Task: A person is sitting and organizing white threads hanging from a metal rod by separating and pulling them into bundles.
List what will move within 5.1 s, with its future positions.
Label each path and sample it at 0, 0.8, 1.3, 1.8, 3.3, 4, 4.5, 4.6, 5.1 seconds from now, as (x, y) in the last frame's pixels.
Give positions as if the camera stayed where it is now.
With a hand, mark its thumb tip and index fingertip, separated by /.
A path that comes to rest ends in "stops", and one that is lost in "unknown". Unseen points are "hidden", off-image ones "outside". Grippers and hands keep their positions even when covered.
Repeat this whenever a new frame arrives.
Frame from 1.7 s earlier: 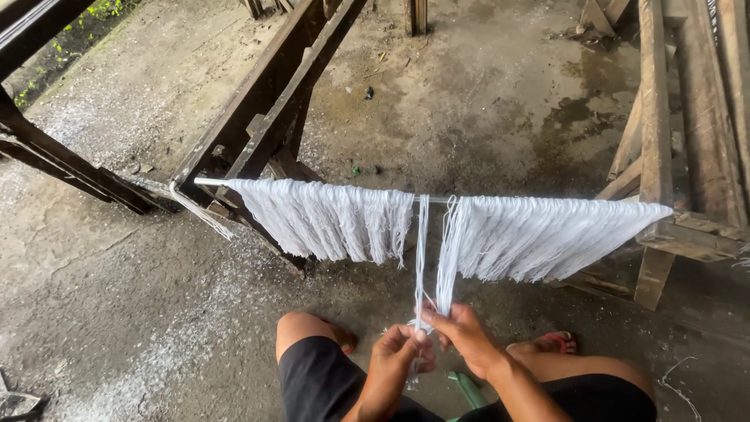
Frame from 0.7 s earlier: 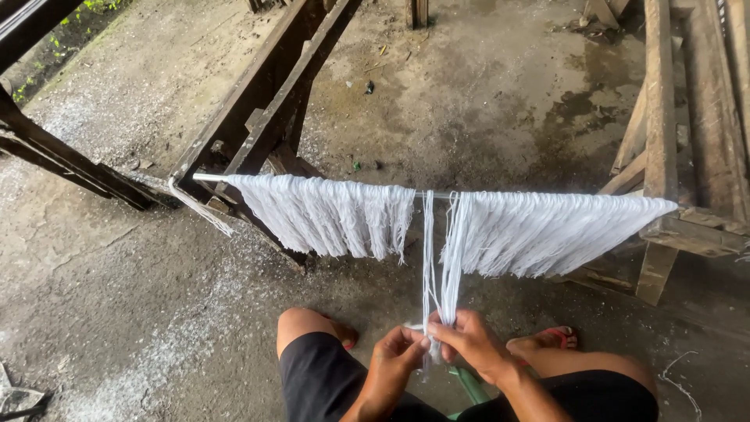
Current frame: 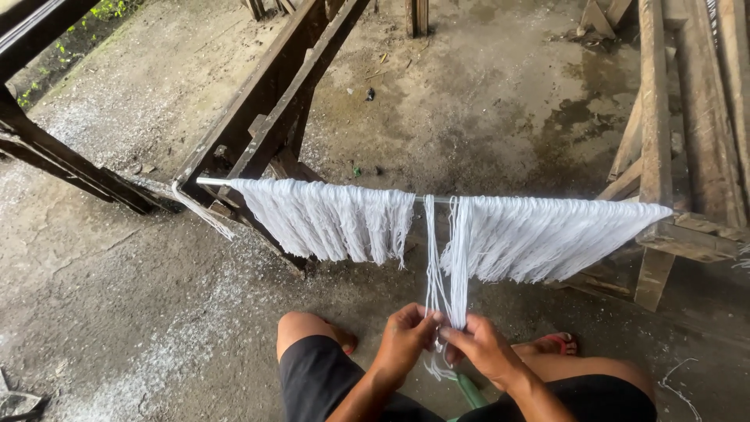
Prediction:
bundle of white threads: (452, 272) (461, 266) (457, 269) (454, 265) (468, 227) (438, 211) (448, 210) (446, 213) (440, 231)
bundle of white threads: hidden hidden hidden hidden hidden (399, 228) (401, 239) (400, 240) (398, 253)
left hand: (439, 314)/(435, 324) (437, 308)/(434, 318) (420, 329)/(424, 344) (434, 367)/(447, 377) unknown
right hand: (439, 331)/(437, 335) (455, 317)/(451, 317) (446, 321)/(434, 320) (445, 321)/(441, 330) (429, 238)/(431, 236) (423, 216)/(425, 220) (435, 217)/(430, 223) (429, 221)/(429, 222) (417, 258)/(413, 263)

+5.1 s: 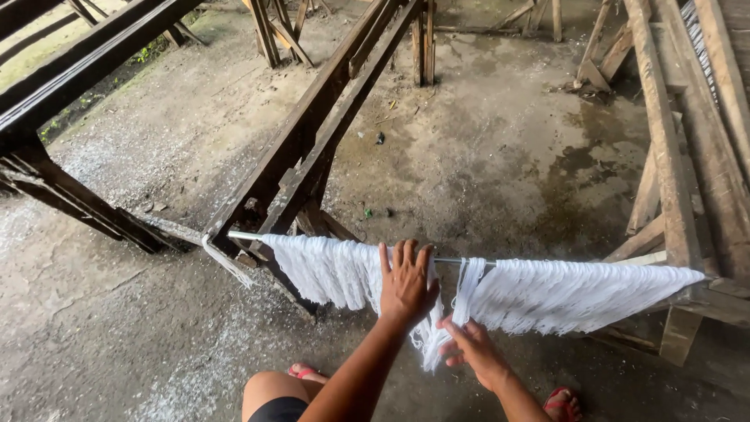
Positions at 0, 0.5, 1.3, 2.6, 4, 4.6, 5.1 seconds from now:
bundle of white threads: (466, 293) (477, 303) (482, 321) hidden hidden hidden hidden
bundle of white threads: (428, 319) (415, 295) (430, 300) (443, 298) (450, 324) (457, 332) (460, 333)
left hand: (435, 278)/(428, 255) (424, 303)/(418, 326) (412, 338)/(422, 350) (417, 334)/(422, 341) (450, 389)/(450, 386) (458, 403)/(459, 403) (462, 406)/(465, 406)
right hand: (444, 322)/(438, 325) (473, 346)/(462, 353) (477, 390)/(478, 403) (551, 345)/(535, 348) (497, 380)/(496, 378) (468, 390)/(466, 394) (453, 382)/(454, 387)

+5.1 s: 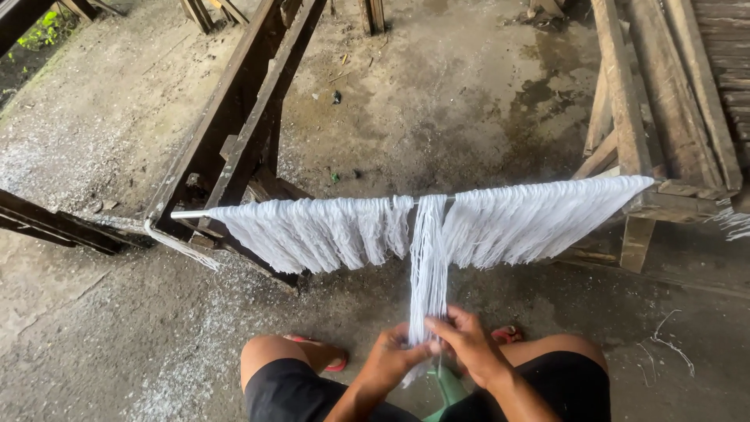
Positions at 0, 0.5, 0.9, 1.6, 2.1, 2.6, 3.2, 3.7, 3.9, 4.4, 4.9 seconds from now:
left hand: (436, 344)/(440, 343) (421, 326)/(427, 331) (424, 310)/(430, 311) (416, 318)/(411, 327) (405, 321)/(407, 323) (417, 329)/(423, 335) (420, 333)/(419, 337) (403, 332)/(402, 339) (419, 344)/(416, 350) (422, 325)/(420, 332) (419, 325)/(414, 333)
right hand: (427, 323)/(429, 328) (430, 322)/(432, 326) (439, 330)/(442, 330) (472, 300)/(471, 301) (447, 318)/(441, 322) (425, 327)/(421, 327) (421, 325)/(418, 331) (460, 315)/(461, 314) (448, 318)/(444, 309) (424, 329)/(420, 337) (437, 330)/(436, 334)

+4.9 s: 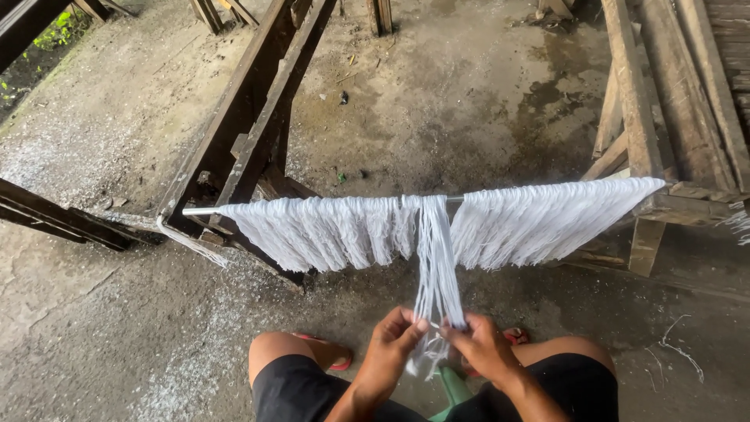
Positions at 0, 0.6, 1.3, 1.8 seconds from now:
left hand: (425, 324)/(420, 332) (417, 336)/(407, 342) (431, 320)/(431, 325) (434, 325)/(436, 342)
right hand: (443, 329)/(442, 333) (435, 325)/(436, 329) (428, 337)/(437, 345) (434, 348)/(438, 353)

